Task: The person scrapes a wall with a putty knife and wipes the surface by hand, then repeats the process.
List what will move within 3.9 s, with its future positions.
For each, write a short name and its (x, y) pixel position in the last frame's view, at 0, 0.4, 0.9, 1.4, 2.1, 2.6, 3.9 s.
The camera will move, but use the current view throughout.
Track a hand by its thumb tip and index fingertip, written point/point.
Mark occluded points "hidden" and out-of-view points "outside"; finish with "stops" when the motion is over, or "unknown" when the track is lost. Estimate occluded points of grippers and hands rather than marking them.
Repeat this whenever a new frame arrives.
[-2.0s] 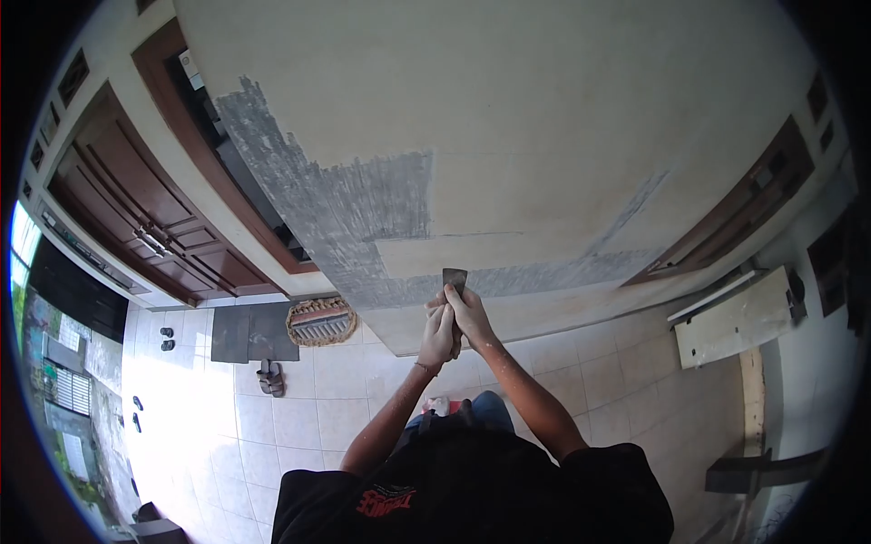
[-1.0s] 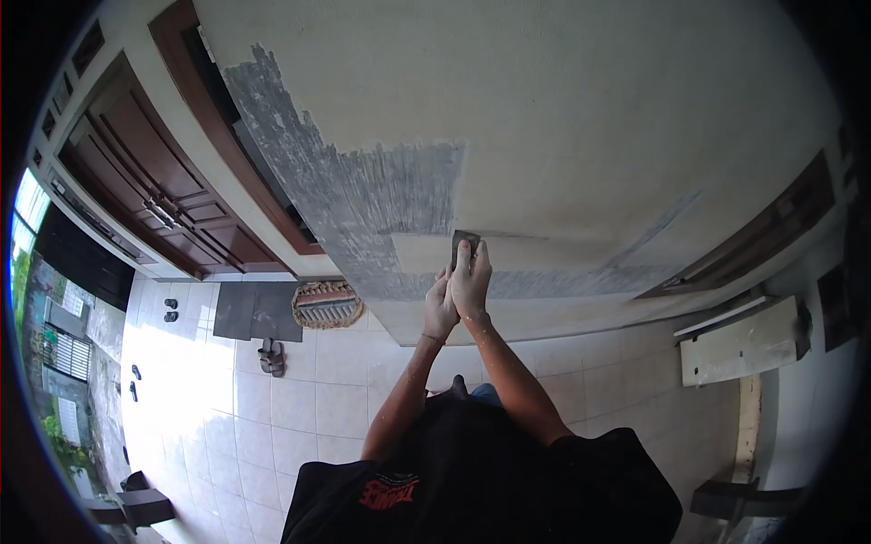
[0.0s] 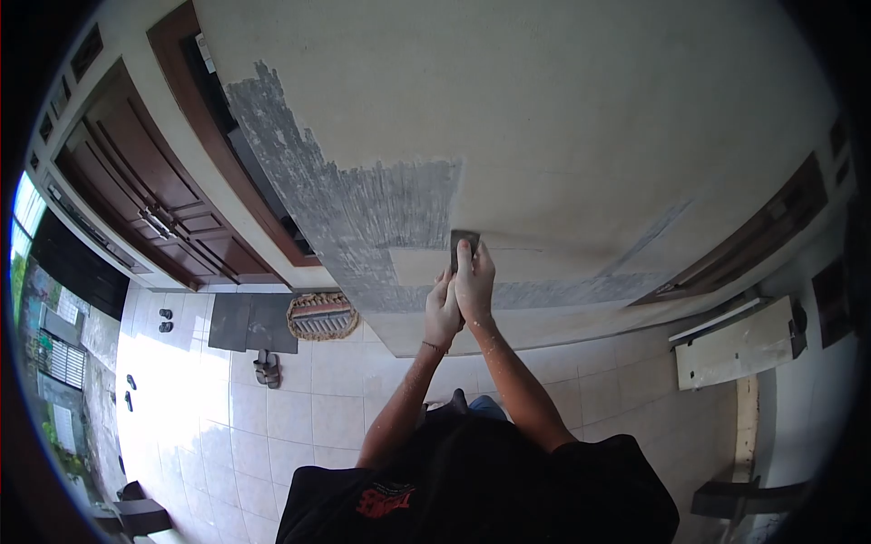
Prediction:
metal putty knife: (460, 261) (452, 288) (457, 283) (452, 281) (453, 282) (450, 281) (439, 341)
left hand: (453, 281)/(462, 279) (449, 295)/(455, 318) (450, 294)/(463, 313) (449, 287)/(456, 312) (448, 286)/(453, 316) (448, 290)/(454, 314) (454, 364)/(463, 370)
right hand: (462, 246)/(456, 254) (470, 276)/(476, 292) (461, 261)/(465, 282) (474, 286)/(469, 274) (513, 313)/(516, 326) (480, 312)/(475, 296) (458, 407)/(451, 393)

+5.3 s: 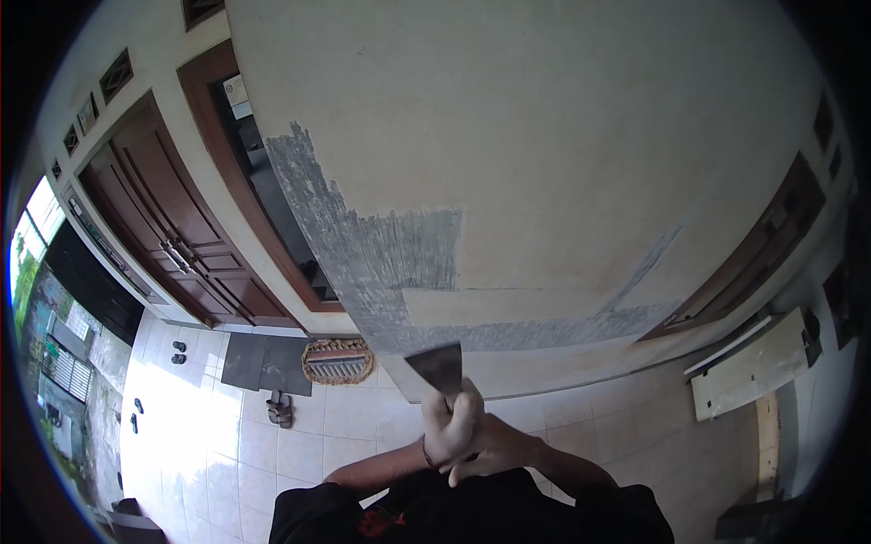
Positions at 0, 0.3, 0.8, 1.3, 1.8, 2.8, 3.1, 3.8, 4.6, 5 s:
metal putty knife: (448, 386) (470, 370) (496, 394) (457, 411) (467, 422) (493, 431) (500, 434) (492, 445) (499, 435) (496, 427)
left hand: (463, 393)/(468, 404) (474, 384)/(476, 384) (470, 397)/(479, 414) (517, 478)/(527, 445) (515, 507)/(527, 473) (476, 457)/(467, 454) (501, 461)/(478, 455) (484, 444)/(500, 436) (489, 435)/(494, 424) (474, 421)/(489, 407)
right hand: (457, 483)/(442, 445) (490, 399)/(485, 372) (485, 387)/(464, 395) (450, 404)/(444, 406) (457, 428)/(448, 429) (477, 447)/(459, 427) (476, 446)/(466, 430) (467, 472)/(484, 456) (466, 455)/(465, 426) (480, 439)/(464, 434)

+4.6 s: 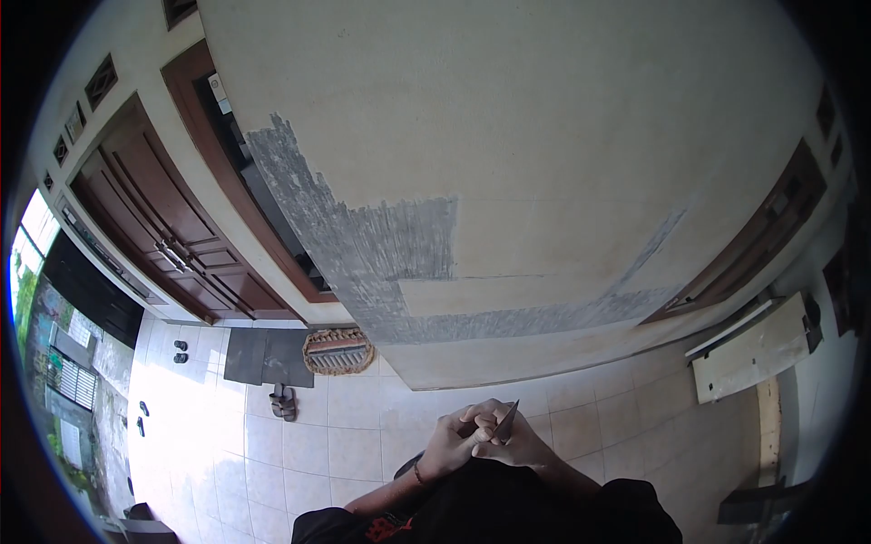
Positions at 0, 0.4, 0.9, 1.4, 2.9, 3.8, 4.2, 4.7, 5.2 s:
metal putty knife: (502, 431) (499, 424) (495, 431) (502, 373) (514, 409) (485, 402) (449, 390) (487, 402) (464, 410)
left hand: (492, 431)/(497, 419) (476, 417)/(491, 402) (485, 428)/(493, 409) (471, 388)/(481, 382) (483, 417)/(492, 415) (472, 406)/(486, 421) (437, 394)/(448, 419) (460, 396)/(473, 411) (509, 442)/(487, 447)
right hand: (469, 452)/(467, 422) (483, 437)/(467, 432) (458, 446)/(452, 425) (487, 366)/(470, 364) (514, 414)/(468, 378) (480, 407)/(482, 368) (549, 352)/(547, 334) (469, 397)/(454, 401) (474, 429)/(458, 376)

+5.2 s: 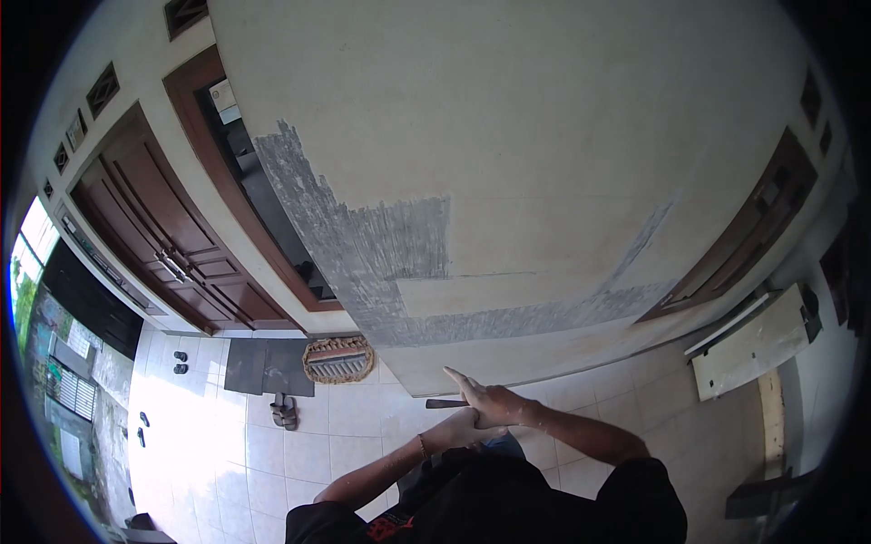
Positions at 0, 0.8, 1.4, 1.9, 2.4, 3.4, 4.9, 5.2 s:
metal putty knife: (463, 404) (489, 442) (492, 362) (443, 352) (420, 354) (446, 302) (447, 289) (448, 291)
left hand: (508, 432)/(487, 439) (527, 471)/(504, 470) (468, 397)/(467, 401) (445, 354)/(452, 361) (424, 351)/(431, 362) (445, 304)/(445, 315) (445, 287)/(447, 300) (445, 289)/(446, 302)
right hand: (473, 423)/(456, 370) (507, 460)/(498, 439) (491, 361)/(483, 366) (454, 352)/(457, 349) (501, 348)/(505, 331) (454, 288)/(453, 304) (454, 274)/(456, 293) (454, 274)/(455, 294)

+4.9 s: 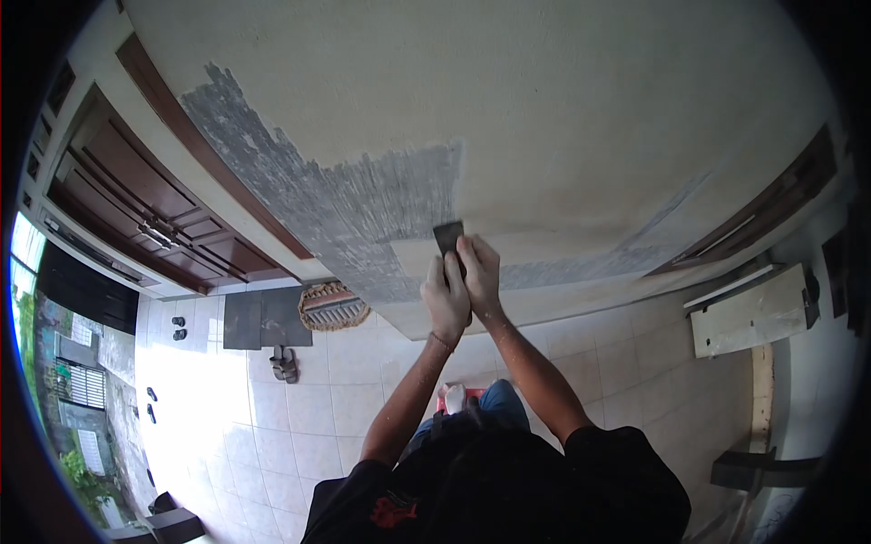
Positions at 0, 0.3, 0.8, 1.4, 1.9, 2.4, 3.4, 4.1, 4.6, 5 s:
metal putty knife: (453, 254) (454, 258) (453, 232) (452, 261) (468, 263) (468, 260) (472, 223) (478, 190) (477, 234) (475, 234)
left hand: (451, 253)/(452, 267) (450, 255)/(452, 270) (451, 233)/(452, 246) (450, 259)/(451, 271) (461, 263)/(462, 273) (463, 256)/(465, 267) (465, 222)/(471, 235) (473, 192)/(479, 204) (472, 214)/(480, 227) (473, 209)/(475, 216)
right hand: (462, 236)/(463, 259) (462, 237)/(463, 261) (466, 211)/(468, 239) (460, 244)/(462, 267) (478, 250)/(476, 270) (476, 243)/(475, 267) (486, 207)/(481, 235) (492, 174)/(491, 209) (490, 205)/(488, 237) (489, 206)/(483, 232)

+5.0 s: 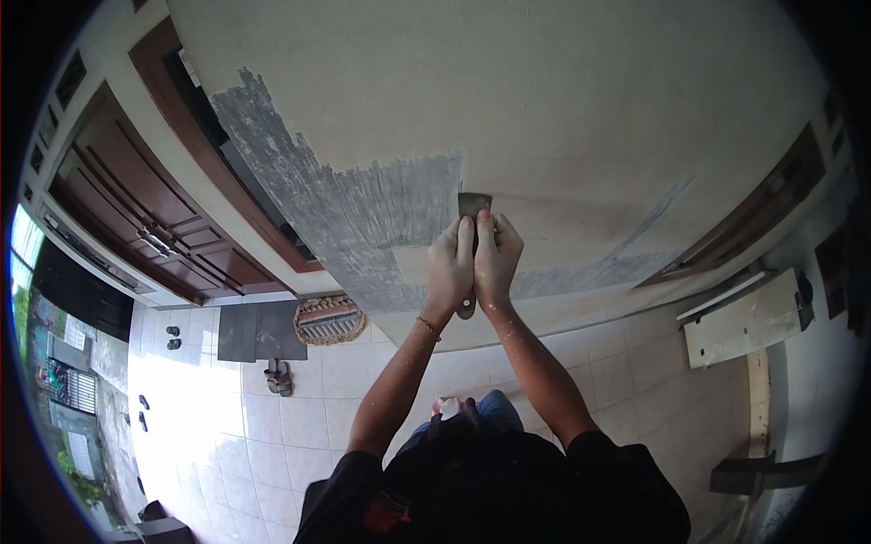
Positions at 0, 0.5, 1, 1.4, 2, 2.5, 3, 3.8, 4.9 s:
metal putty knife: (472, 237) (480, 228) (476, 226) (480, 207) (478, 203) (470, 239) (469, 247) (469, 232) (466, 231)
left hand: (470, 213)/(472, 221) (473, 208)/(484, 221) (471, 201)/(478, 219) (474, 190)/(483, 206) (472, 177)/(485, 196) (466, 216)/(473, 227) (464, 230)/(469, 238) (467, 217)/(469, 226) (464, 223)/(468, 234)
right hand: (485, 212)/(479, 236) (492, 195)/(491, 228) (490, 195)/(489, 224) (494, 172)/(491, 207) (492, 181)/(488, 211) (485, 203)/(481, 230) (480, 219)/(478, 246) (484, 201)/(480, 231) (481, 204)/(477, 234)

